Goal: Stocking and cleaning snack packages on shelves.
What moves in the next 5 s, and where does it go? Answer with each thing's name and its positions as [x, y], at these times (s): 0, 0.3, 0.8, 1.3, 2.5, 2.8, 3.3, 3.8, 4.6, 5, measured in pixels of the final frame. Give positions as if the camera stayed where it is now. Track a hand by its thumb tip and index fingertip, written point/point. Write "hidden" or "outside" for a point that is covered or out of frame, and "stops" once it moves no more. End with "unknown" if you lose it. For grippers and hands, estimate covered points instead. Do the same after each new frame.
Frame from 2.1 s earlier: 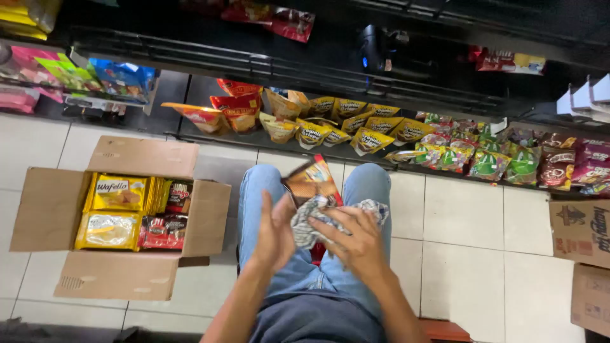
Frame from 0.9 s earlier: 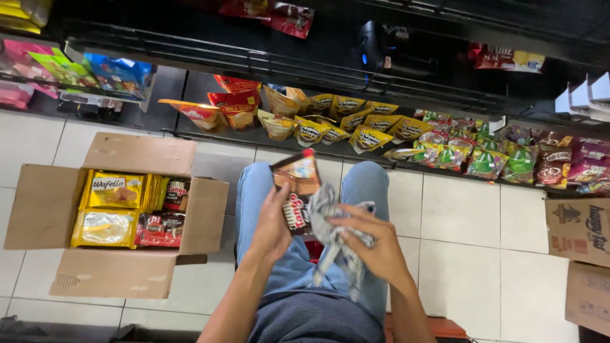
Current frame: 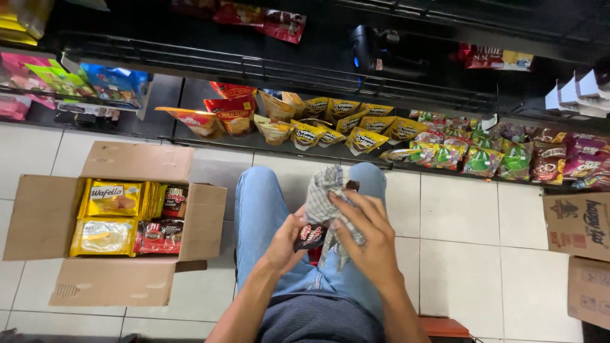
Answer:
dark brown Tango wafer pack: [313, 232] [310, 234] [311, 190] [310, 210] [313, 237] [287, 200] [279, 198] [291, 186] [280, 171] [291, 171]
checkered cleaning cloth: [330, 205] [325, 205] [309, 223] [336, 214] [323, 208] [328, 231] [357, 265] stops
black handheld barcode scanner: [377, 53] [377, 53] [377, 53] [377, 53] [377, 53] [377, 53] [377, 53] [382, 42] [400, 134] [345, 208]
left hand: [305, 218]/[325, 199] [303, 221]/[324, 204] [263, 188]/[305, 181] [292, 219]/[304, 218] [311, 213]/[330, 211] [270, 190]/[302, 179] [267, 194]/[269, 179] [280, 200]/[273, 185] [270, 185]/[262, 169] [283, 187]/[276, 171]
right hand: [338, 221]/[338, 196] [335, 220]/[334, 200] [315, 245]/[310, 227] [345, 225]/[337, 210] [324, 222]/[321, 205] [336, 252]/[328, 231] [348, 268]/[344, 232] [393, 51]/[394, 30] [406, 151]/[392, 138] [340, 231]/[342, 226]

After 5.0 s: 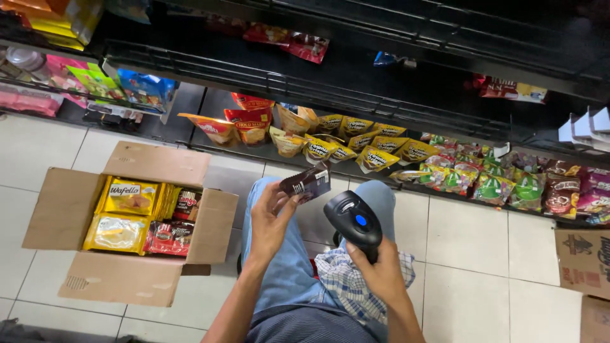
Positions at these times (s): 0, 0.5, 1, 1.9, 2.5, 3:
dark brown Tango wafer pack: [305, 184] [306, 186] [265, 177] hidden hidden hidden
black handheld barcode scanner: [356, 224] [385, 172] [402, 61] [592, 166] stops
left hand: [297, 199]/[291, 183] [287, 204]/[283, 186] [276, 206]/[283, 204] unknown
right hand: [349, 246]/[352, 242] [377, 198]/[394, 177] [402, 84]/[407, 49] unknown

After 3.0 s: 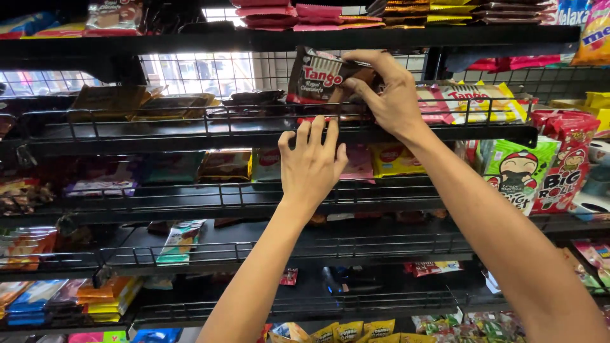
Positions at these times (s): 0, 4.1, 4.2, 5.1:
left hand: [343, 147]/[332, 120] outside outside outside

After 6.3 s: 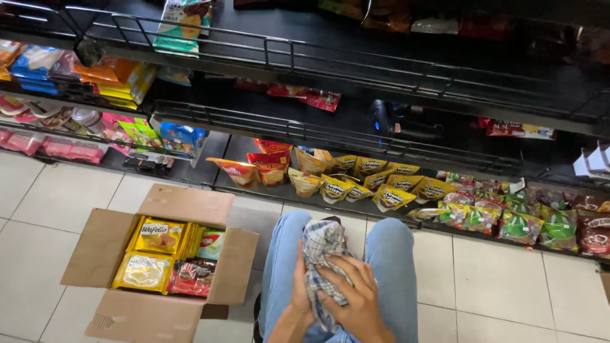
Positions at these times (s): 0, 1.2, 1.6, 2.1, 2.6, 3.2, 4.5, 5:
dark brown Tango wafer pack: [331, 225] hidden hidden [313, 269] [340, 280] [326, 278] [340, 236] hidden
checkered cleaning cloth: [326, 262] [331, 255] [339, 247] [325, 255] [355, 253] [345, 246] [329, 264] [344, 247]
left hand: [301, 251]/[334, 246] [308, 252]/[341, 246] [321, 258]/[346, 254] [294, 239]/[325, 229] [331, 261]/[355, 266] [313, 260]/[343, 255] [312, 246]/[342, 236] [327, 261]/[351, 256]
right hand: [321, 290]/[323, 266] [329, 281]/[329, 258] [330, 275]/[333, 250] [331, 289]/[329, 267] [353, 256]/[354, 234] [338, 269]/[343, 246] [328, 294]/[327, 271] [341, 271]/[345, 248]

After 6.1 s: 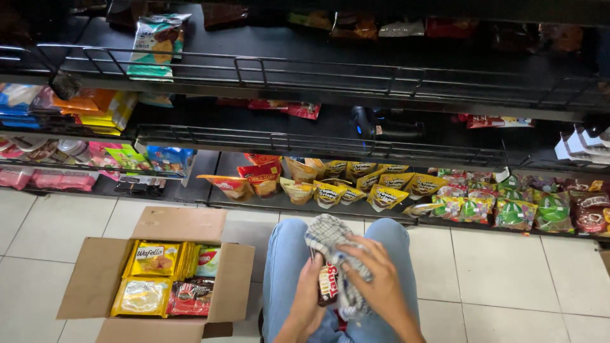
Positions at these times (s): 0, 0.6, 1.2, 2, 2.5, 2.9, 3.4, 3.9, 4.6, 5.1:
dark brown Tango wafer pack: [327, 276] [338, 284] [307, 256] [273, 265] [254, 269] [263, 254] [277, 257] [271, 244] [287, 128] [384, 118]
checkered cleaning cloth: [338, 252] [359, 262] [401, 262] [374, 297] stops
black handheld barcode scanner: [378, 125] [378, 125] [378, 125] [378, 125] [378, 130] [353, 264] [337, 272] [376, 168] [383, 109] [400, 106]
left hand: [313, 255]/[331, 249] [332, 270]/[340, 266] [298, 257]/[313, 251] [277, 255]/[304, 240] [255, 251]/[278, 258] [264, 245]/[293, 244] [279, 241]/[302, 249] [260, 214]/[274, 223] [278, 149]/[255, 112] [358, 141]/[365, 99]
right hand: [345, 268]/[340, 248] [368, 260]/[364, 244] [424, 254]/[430, 232] [395, 134]/[393, 117] [380, 149]/[390, 116] [346, 284]/[343, 274] [329, 297]/[330, 287] [372, 193]/[382, 168] [391, 129]/[384, 102] [530, 157]/[550, 78]

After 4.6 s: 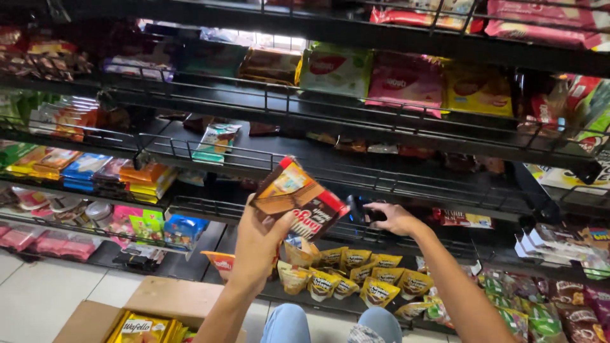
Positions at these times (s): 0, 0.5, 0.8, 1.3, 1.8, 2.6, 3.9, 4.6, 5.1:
dark brown Tango wafer pack: [298, 203] [357, 191] [449, 152] outside outside outside hidden hidden hidden
checkered cleaning cloth: [367, 335] [367, 335] [367, 335] [367, 335] [367, 335] [367, 335] [367, 335] outside outside
left hand: [291, 215]/[278, 192] [344, 204]/[347, 179] [416, 163]/[448, 137] [442, 92]/[494, 31] [446, 72]/[479, 8] [450, 71]/[465, 16] [199, 333]/[190, 314] outside outside
right hand: [371, 226]/[364, 206] [433, 214]/[430, 176] [445, 177]/[446, 129] outside outside outside outside/[421, 315] outside outside

